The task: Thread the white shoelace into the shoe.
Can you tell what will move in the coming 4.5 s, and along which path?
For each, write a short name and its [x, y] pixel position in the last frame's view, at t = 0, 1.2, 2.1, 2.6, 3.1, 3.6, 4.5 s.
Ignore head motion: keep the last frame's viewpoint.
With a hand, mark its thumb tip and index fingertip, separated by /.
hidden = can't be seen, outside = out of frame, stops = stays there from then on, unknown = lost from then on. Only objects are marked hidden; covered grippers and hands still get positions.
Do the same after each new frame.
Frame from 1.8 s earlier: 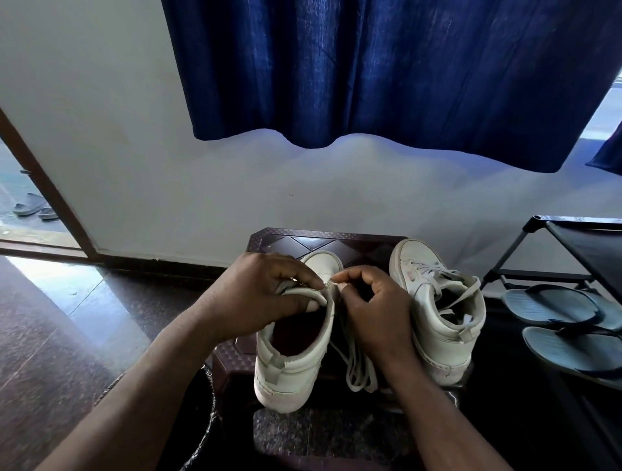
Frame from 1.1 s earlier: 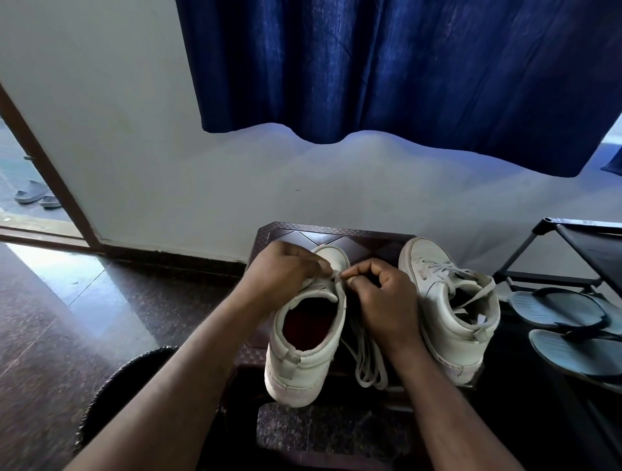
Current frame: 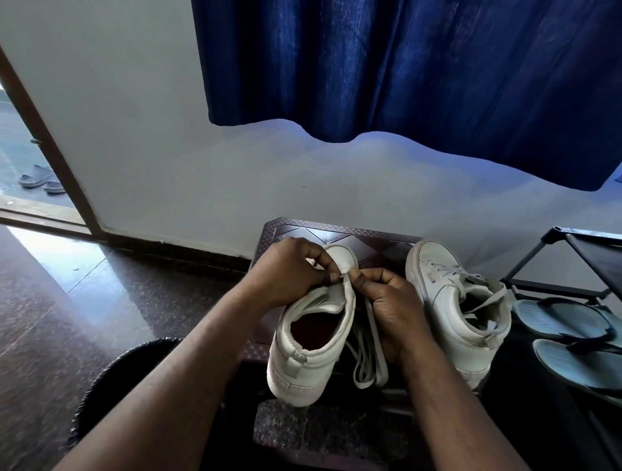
white shoelace: [368, 352] [357, 295] [348, 267] [343, 265] [300, 259] [328, 273] [324, 271]
left hand: [339, 277]/[337, 275] [318, 269]/[311, 278] [297, 265]/[294, 275] [306, 244]/[308, 265] [244, 224]/[252, 232] [317, 261]/[307, 268] [291, 252]/[285, 256]
right hand: [345, 273]/[349, 281] [373, 223]/[371, 224] [324, 270]/[329, 273] [317, 262]/[325, 268] [330, 257]/[326, 270] [347, 265]/[335, 271] [348, 270]/[357, 293]

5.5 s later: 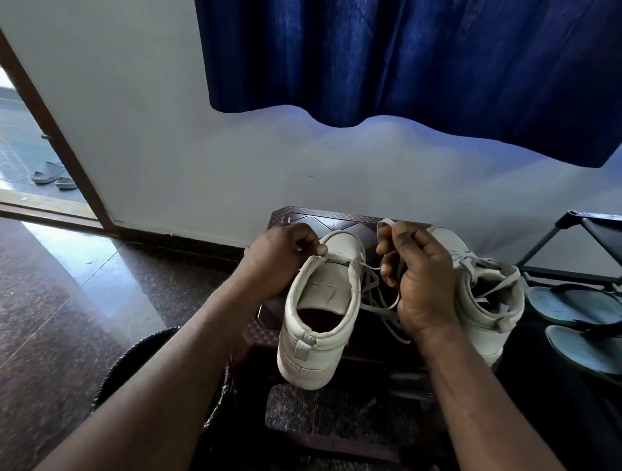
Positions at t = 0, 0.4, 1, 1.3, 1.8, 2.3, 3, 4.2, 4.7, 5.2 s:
white shoelace: [372, 282] [371, 280] [371, 282] [372, 281] [380, 258] [385, 285] [374, 298] [427, 201] [406, 360] [391, 363]
left hand: [328, 246]/[316, 252] [288, 231]/[279, 234] [316, 254]/[318, 254] [274, 236]/[269, 236] [320, 255]/[316, 254] [327, 245]/[310, 253] [307, 252]/[304, 254] [271, 39]/[314, 59] [296, 242]/[300, 249] [279, 230]/[279, 234]
right hand: [396, 225]/[382, 233] [402, 223]/[391, 240] [385, 227]/[377, 242] [387, 229]/[380, 245] [431, 200]/[419, 200] [427, 213]/[418, 218] [388, 242]/[383, 226] outside [342, 268]/[353, 259] [336, 279]/[350, 270]

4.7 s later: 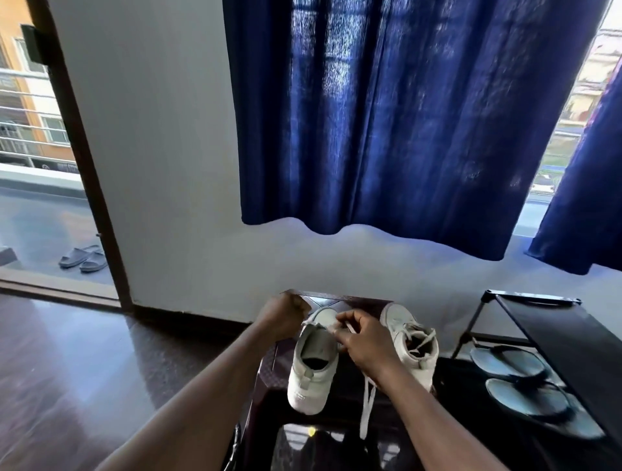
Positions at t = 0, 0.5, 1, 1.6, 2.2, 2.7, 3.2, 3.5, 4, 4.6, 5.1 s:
white shoelace: [367, 388] [361, 395] [355, 388] [372, 217] [372, 231] [356, 357] [350, 373] [347, 371] [322, 323] [311, 319] [365, 203]
white sneaker: [315, 361] [314, 363] [314, 358] [329, 320] [329, 320] [329, 320] [314, 356] [313, 356] [312, 356] [312, 353] [325, 307]
left hand: [299, 315]/[301, 320] [287, 307]/[286, 310] [289, 280]/[290, 283] [344, 91]/[366, 95] [359, 100]/[372, 100] [307, 297]/[315, 292] [302, 314]/[306, 317] [307, 320]/[311, 318] [301, 320]/[305, 317] [285, 283]/[296, 285] [334, 86]/[341, 100]
right hand: [326, 330]/[333, 325] [323, 338]/[333, 333] [333, 327]/[338, 321] [407, 109]/[399, 105] [426, 121]/[408, 113] [338, 314]/[341, 314] [322, 339]/[326, 328] [318, 338]/[324, 327] [316, 337]/[323, 326] [323, 331]/[324, 323] [401, 106]/[392, 99]

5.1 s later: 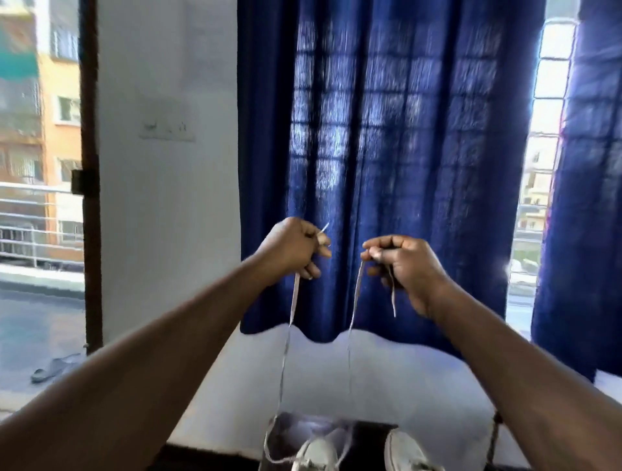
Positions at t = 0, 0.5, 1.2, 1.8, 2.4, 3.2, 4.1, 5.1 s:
white shoelace: [350, 335] [361, 281] [365, 281] [351, 279] [348, 273] [349, 279] [352, 279] [345, 465]
left hand: [318, 238]/[324, 247] [368, 151]/[363, 153] [362, 146]/[358, 148] [342, 150]/[345, 146] [332, 147]/[338, 142] [343, 152]/[347, 146] [344, 152]/[349, 148] [326, 404]/[327, 408]
right hand: [372, 253]/[364, 249] [383, 168]/[378, 166] [383, 149]/[395, 145] [362, 148]/[366, 140] [356, 143]/[361, 137] [359, 147]/[363, 141] [363, 146]/[368, 139] [331, 398]/[335, 400]

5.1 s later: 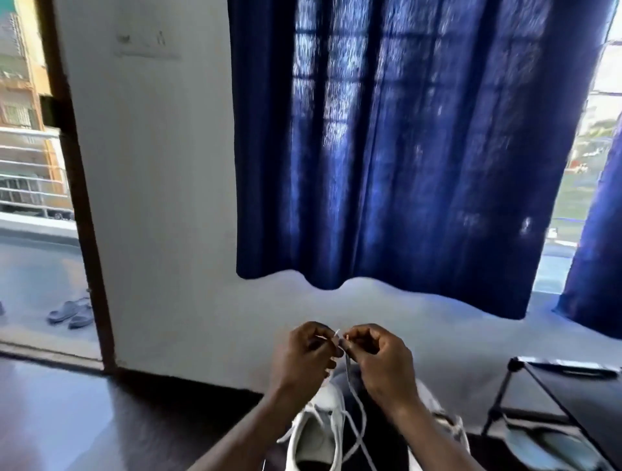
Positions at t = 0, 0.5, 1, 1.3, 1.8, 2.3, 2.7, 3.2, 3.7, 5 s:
white shoelace: [355, 408] [312, 403] [316, 408] [304, 408] [314, 406] [315, 403] [312, 399] [313, 402] [314, 399] [304, 405]
white sneaker: [317, 435] [317, 435] [317, 435] [311, 443] [315, 444] [315, 447] [319, 449] [321, 453] [319, 453] [311, 461]
left hand: [334, 345]/[336, 349] [301, 409]/[303, 402] [303, 418]/[307, 407] [288, 411]/[289, 402] [316, 416]/[310, 406] [304, 407]/[306, 408] [298, 402]/[292, 415] [300, 398]/[292, 412] [311, 380]/[301, 411] [282, 406]/[292, 407]
right hand: [341, 339]/[345, 341] [332, 407]/[332, 402] [339, 410]/[338, 404] [339, 405]/[338, 399] [332, 398]/[327, 392] [328, 399]/[332, 397] [322, 401]/[323, 395] [323, 413]/[325, 412] [320, 413]/[321, 410] [321, 405]/[322, 400]

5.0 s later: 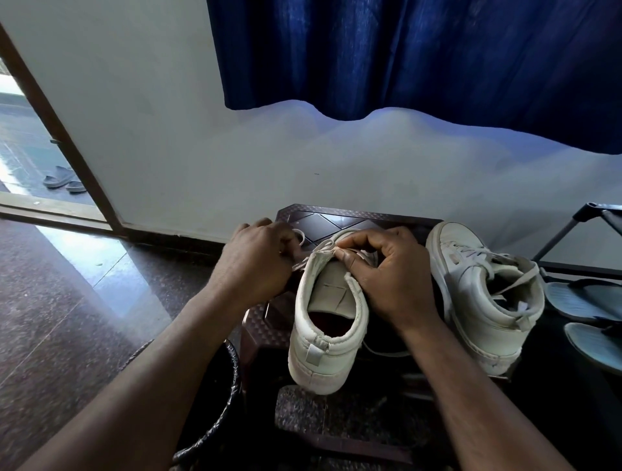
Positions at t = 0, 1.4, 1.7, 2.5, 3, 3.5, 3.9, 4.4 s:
white shoelace: [316, 253] [311, 251] [326, 248] [316, 251] [334, 248] stops
left hand: [288, 255]/[300, 255] [281, 250]/[289, 247] [317, 263]/[325, 253] [288, 253]/[297, 248] [302, 261]/[312, 261] [301, 263]/[319, 258] [323, 254]/[321, 263] [305, 263]/[314, 264]
right hand: [338, 253]/[340, 245] [341, 249]/[342, 243] [342, 249]/[343, 242] [345, 249]/[346, 242] [365, 242]/[368, 230] [364, 242]/[362, 242] [350, 252]/[352, 257] [359, 273]/[354, 261]

